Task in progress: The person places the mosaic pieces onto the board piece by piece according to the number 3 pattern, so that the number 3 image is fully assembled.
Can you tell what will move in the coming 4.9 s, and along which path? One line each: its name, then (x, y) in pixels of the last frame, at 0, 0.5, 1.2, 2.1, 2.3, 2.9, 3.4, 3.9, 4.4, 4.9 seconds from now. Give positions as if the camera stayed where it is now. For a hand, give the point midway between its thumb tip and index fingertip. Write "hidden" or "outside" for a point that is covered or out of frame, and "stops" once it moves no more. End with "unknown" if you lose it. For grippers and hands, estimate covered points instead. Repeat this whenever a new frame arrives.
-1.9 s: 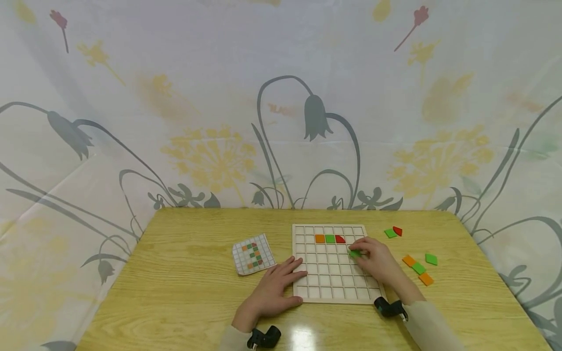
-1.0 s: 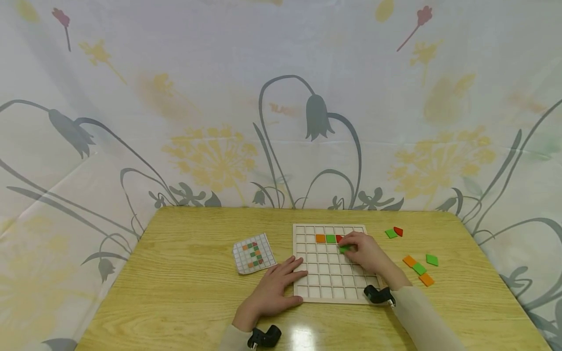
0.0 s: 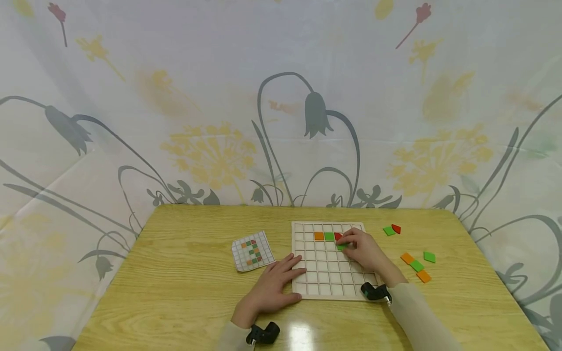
right hand: (340, 247) (340, 246) (344, 246) (354, 240) (363, 239) (398, 249) (421, 267) (420, 273) (419, 277) (420, 278)

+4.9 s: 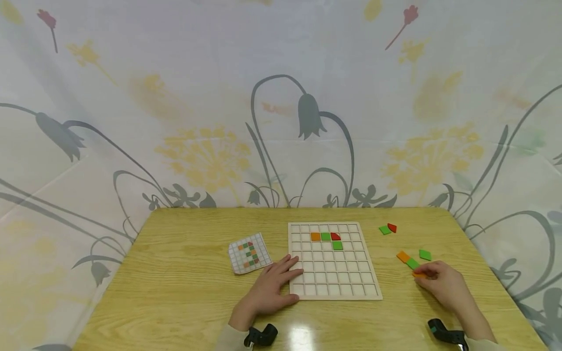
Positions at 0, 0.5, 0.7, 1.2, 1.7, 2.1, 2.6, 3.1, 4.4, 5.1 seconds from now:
orange square tile: (419, 275) (419, 275) (419, 275) (409, 270) (393, 265) (380, 262) (366, 256) (348, 254) (343, 256) (340, 256)
right hand: (416, 276) (415, 275) (415, 274) (405, 270) (389, 264) (378, 259) (363, 255) (345, 253) stops

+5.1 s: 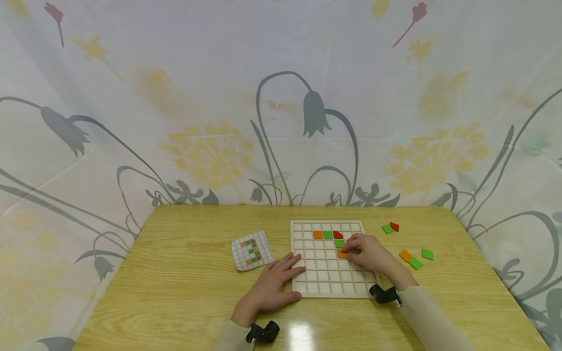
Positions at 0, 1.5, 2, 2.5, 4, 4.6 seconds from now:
green square tile: (428, 253) (428, 253) (428, 253) (428, 253) (416, 243) (368, 243)
right hand: (346, 253) (375, 239) (406, 236) (424, 244) (415, 244) (369, 242)

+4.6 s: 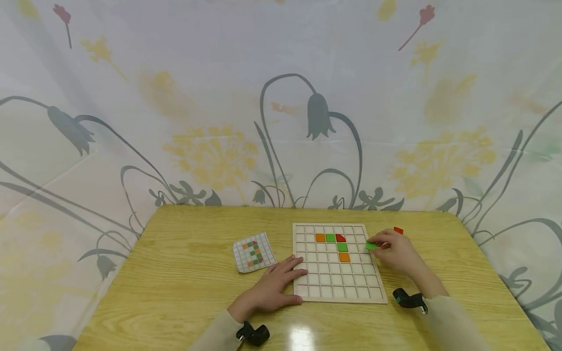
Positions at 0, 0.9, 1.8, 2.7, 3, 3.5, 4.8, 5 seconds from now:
green square tile: (371, 247) (335, 258) stops
right hand: (372, 246) (337, 258) (344, 251) (399, 248) (402, 253) (411, 259) (419, 264) (419, 263)

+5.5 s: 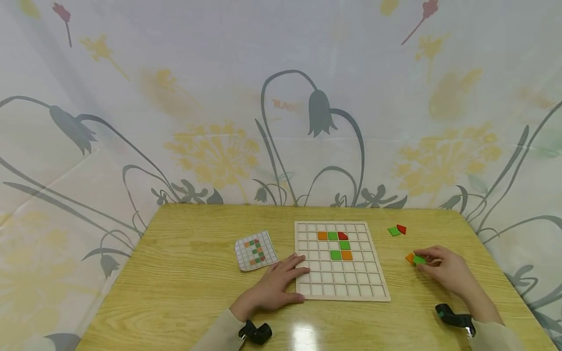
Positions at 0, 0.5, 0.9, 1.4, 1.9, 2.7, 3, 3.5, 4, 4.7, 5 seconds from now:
green square tile: (419, 260) (402, 260) (383, 262) (361, 264) (352, 266) stops
right hand: (414, 260) (398, 259) (379, 261) (359, 264) (351, 267) (348, 267) (347, 267) (348, 266) (365, 251) (401, 227) (401, 227)

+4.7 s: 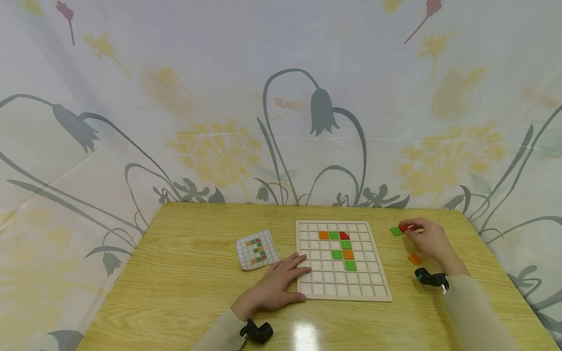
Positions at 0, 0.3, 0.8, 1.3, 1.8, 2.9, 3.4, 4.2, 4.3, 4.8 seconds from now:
red tile with a cut corner: (404, 228) (404, 228) (404, 228) (407, 228) (409, 228) (395, 231) (375, 243) (348, 256) stops
right hand: (403, 227) (403, 227) (402, 226) (404, 226) (406, 228) (392, 229) (374, 243) (359, 262) (356, 262) (348, 261)

